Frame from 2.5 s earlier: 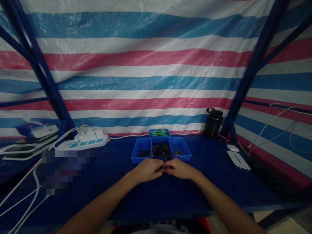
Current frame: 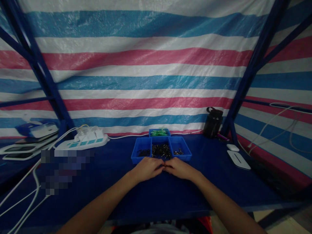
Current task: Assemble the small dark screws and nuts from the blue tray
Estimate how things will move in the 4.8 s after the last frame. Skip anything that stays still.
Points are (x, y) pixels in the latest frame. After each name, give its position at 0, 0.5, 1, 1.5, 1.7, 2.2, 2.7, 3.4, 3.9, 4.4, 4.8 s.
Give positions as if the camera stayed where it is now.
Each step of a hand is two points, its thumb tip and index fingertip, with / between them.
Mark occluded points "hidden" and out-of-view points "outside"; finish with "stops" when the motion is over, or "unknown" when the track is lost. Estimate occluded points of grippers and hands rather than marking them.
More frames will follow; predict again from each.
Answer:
right hand: (164, 169)/(164, 173) (165, 167)/(165, 170) (164, 168)/(165, 171) (164, 169)/(165, 172) (165, 170)/(166, 171) (166, 167)/(165, 168) (166, 166)/(164, 166) (166, 172)/(164, 173) (165, 170)/(166, 171) stops

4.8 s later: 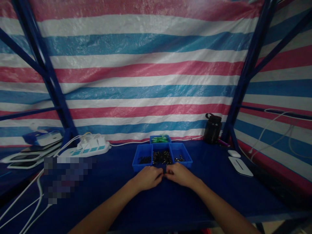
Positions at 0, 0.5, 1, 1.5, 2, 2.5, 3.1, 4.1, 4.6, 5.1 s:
left hand: (162, 177)/(160, 179) (162, 176)/(160, 179) (162, 177)/(161, 179) (162, 177)/(161, 179) (154, 160)/(152, 162) (151, 157)/(149, 160) (164, 182)/(160, 184) (162, 180)/(156, 183) stops
right hand: (167, 176)/(168, 177) (165, 175)/(166, 176) (164, 175)/(165, 177) (166, 177)/(165, 177) (166, 170)/(165, 166) (166, 171)/(166, 164) (167, 171)/(165, 168) (166, 171)/(164, 163) (167, 171)/(165, 163) (167, 171)/(165, 168)

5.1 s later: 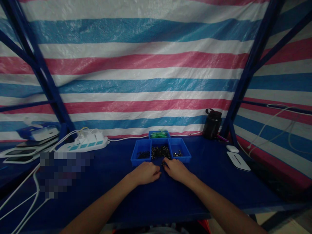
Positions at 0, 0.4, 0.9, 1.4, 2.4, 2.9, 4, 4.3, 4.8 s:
small dark screw with nut: (163, 161) (162, 168) stops
left hand: (160, 174)/(155, 176) (160, 173)/(155, 175) (160, 171)/(158, 171) stops
right hand: (165, 165)/(164, 163) (164, 170)/(164, 169) (163, 171)/(164, 172) (163, 169)/(166, 175) (163, 171)/(165, 173) stops

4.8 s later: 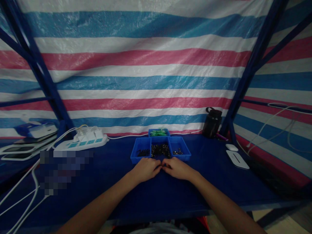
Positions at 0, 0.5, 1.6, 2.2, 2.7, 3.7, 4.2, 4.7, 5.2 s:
left hand: (160, 167)/(158, 168) (160, 167)/(159, 168) (161, 169)/(159, 170) (160, 168)/(159, 169) (160, 168)/(159, 169) (161, 170)/(157, 174) (161, 172)/(160, 175) stops

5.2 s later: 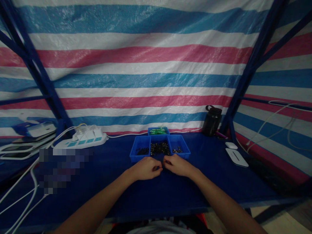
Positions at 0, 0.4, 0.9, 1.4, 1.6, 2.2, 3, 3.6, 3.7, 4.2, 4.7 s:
left hand: (161, 170)/(158, 174) (161, 170)/(158, 174) (161, 168)/(159, 169) stops

